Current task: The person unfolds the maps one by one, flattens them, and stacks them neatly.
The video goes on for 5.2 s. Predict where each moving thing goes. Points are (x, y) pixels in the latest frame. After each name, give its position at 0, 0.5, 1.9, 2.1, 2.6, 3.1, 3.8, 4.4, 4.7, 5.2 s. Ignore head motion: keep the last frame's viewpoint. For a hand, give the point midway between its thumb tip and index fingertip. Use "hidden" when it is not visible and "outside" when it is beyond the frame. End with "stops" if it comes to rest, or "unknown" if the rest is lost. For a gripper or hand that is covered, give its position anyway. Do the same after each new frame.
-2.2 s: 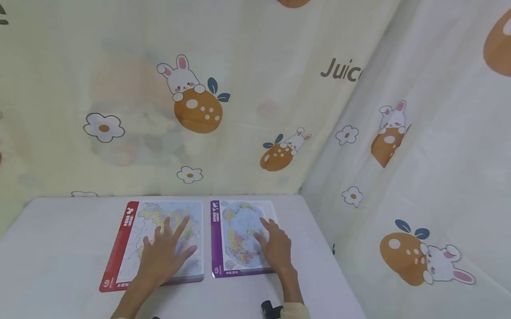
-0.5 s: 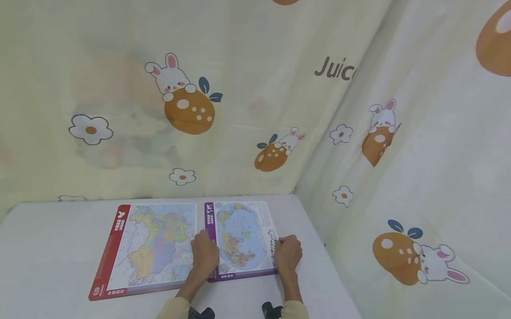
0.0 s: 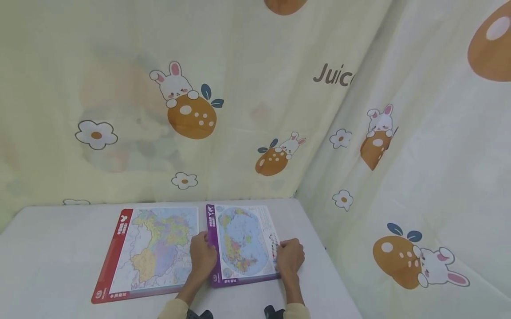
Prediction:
purple-edged folding world map: (242, 244) (244, 243) (239, 238) (240, 238) (239, 234) (237, 231) (235, 228) (238, 223) stops
left hand: (220, 235) (221, 236) (214, 232) (211, 232) (205, 230) (195, 229) (176, 228) (162, 231) (154, 233) (143, 235)
right hand: (289, 241) (290, 240) (287, 234) (288, 233) (292, 230) (296, 229) (299, 229) (304, 230) (306, 231) (308, 233)

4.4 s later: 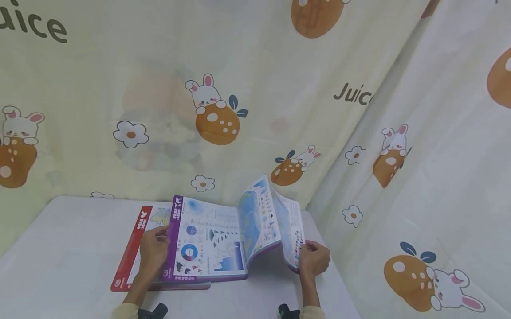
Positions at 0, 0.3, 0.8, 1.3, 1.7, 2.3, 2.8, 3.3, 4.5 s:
purple-edged folding world map: (251, 228) (251, 227) (252, 230) (253, 230) (253, 232) (254, 235) (253, 238) (250, 241) (248, 241)
left hand: (179, 229) (171, 230) (161, 232) (158, 232) (156, 232) (155, 233) (153, 233) (149, 233) (146, 230)
right hand: (314, 241) (316, 242) (318, 244) (324, 248) (328, 252) (336, 253) (340, 252) (341, 252) (338, 239)

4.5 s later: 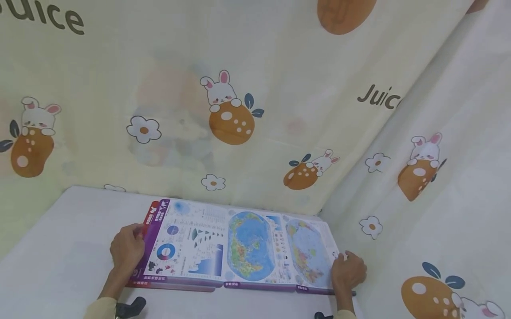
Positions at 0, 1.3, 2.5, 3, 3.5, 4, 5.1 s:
red-edged folding China map: (150, 218) (134, 256) (169, 285) (168, 288) (167, 288) (169, 286) (173, 286)
left hand: (153, 227) (166, 209) (164, 217) (161, 218) (148, 237) (144, 254) (143, 260)
right hand: (350, 250) (263, 264) (263, 258) (263, 257) (252, 257) (227, 275) (225, 282)

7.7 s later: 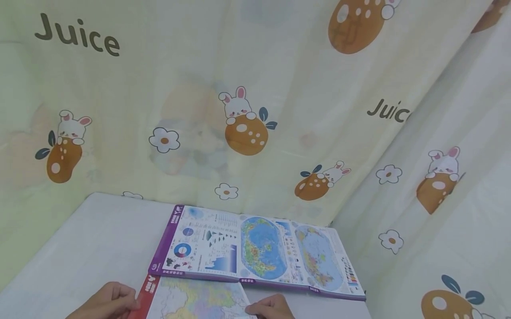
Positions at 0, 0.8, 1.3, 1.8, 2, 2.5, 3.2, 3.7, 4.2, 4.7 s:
red-edged folding China map: (194, 303) (200, 303) (214, 282) (219, 268) (219, 263) (225, 251) (225, 246) (227, 245) (230, 243) (240, 243)
right hand: (258, 309) (272, 311) (270, 290) (272, 272) (271, 266) (272, 255) (269, 250) (271, 251) (275, 249) (289, 249)

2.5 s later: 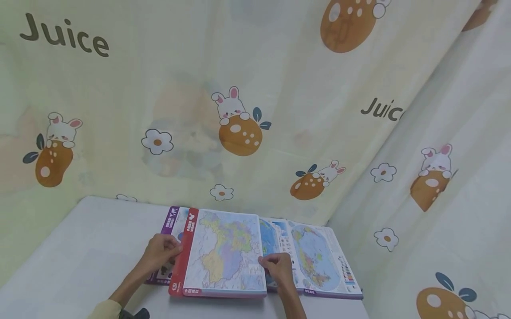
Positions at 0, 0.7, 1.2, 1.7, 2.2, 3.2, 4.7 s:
red-edged folding China map: (220, 253) (221, 247) (223, 247) (226, 245) (236, 245) (251, 242) (262, 244)
left hand: (192, 246) (193, 240) (194, 242) (194, 242) (194, 242) (192, 238) (172, 238)
right hand: (268, 256) (265, 251) (267, 252) (272, 249) (285, 249) (306, 252) (330, 262)

